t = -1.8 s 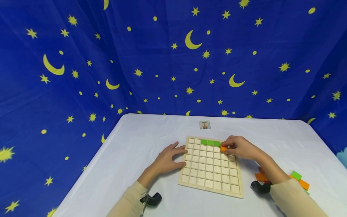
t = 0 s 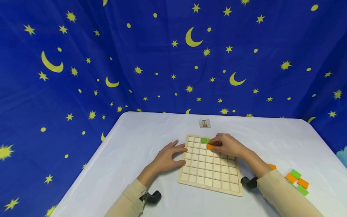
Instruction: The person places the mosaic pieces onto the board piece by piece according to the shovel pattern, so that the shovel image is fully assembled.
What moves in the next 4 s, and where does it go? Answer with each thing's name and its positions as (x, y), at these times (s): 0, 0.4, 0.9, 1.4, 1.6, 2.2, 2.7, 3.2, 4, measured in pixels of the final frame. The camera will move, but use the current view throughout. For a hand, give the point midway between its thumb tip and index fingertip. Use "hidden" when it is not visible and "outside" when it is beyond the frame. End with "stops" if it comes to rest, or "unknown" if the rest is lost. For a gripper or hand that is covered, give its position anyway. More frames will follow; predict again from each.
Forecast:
orange square mosaic tile: (262, 169) (262, 169) (262, 169) (262, 169) (262, 169) (262, 169) (261, 165) (258, 163) (238, 156)
right hand: (209, 148) (214, 144) (225, 146) (237, 153) (242, 157) (257, 164) (258, 164) (255, 164) (237, 156)

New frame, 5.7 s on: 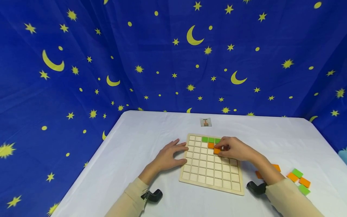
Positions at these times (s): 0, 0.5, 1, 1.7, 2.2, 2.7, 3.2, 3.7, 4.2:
right hand: (215, 152) (210, 151) (209, 152) (220, 151) (230, 154) (236, 158) (242, 162) (249, 169) (254, 173)

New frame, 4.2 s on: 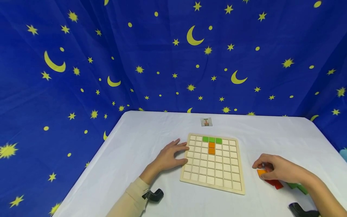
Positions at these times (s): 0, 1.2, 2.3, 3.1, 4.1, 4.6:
orange square mosaic tile: (261, 172) (261, 172) (256, 167) (252, 165) (245, 162) (244, 160)
right hand: (255, 172) (258, 172) (253, 168) (248, 165) (242, 162) (241, 161)

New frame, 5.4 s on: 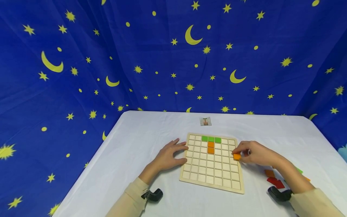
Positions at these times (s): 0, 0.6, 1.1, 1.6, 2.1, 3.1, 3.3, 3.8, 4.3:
orange square mosaic tile: (237, 157) (232, 156) (228, 156) (223, 157) (217, 156) (211, 157) stops
right hand: (233, 157) (229, 157) (225, 157) (220, 157) (214, 157) (208, 158) (209, 158) (210, 159) (216, 158)

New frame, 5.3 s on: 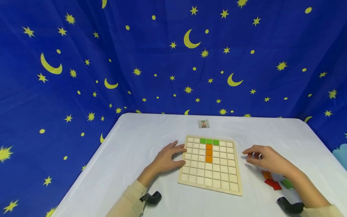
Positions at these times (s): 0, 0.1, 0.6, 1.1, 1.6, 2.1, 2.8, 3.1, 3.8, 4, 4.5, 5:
orange square mosaic tile: (273, 166) (273, 166) (273, 166) (273, 166) (272, 166) (271, 165) (266, 164) (262, 164) (256, 164) (254, 164) (251, 165) (248, 165)
right hand: (243, 158) (246, 158) (258, 157) (267, 163) (270, 168) (268, 168) (262, 165) (259, 165) (252, 165) (251, 165) (248, 166) (245, 166)

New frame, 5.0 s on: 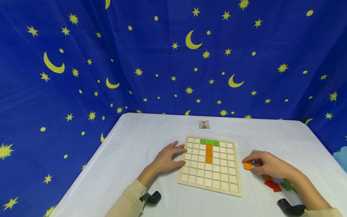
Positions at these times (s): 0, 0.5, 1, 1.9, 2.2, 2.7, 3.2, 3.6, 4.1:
orange square mosaic tile: (248, 166) (245, 166) (242, 166) (236, 166) (233, 165) (229, 166) (223, 166) (218, 166) (215, 167)
right hand: (245, 168) (242, 167) (239, 167) (233, 167) (231, 167) (226, 167) (221, 167) (216, 167) (213, 168)

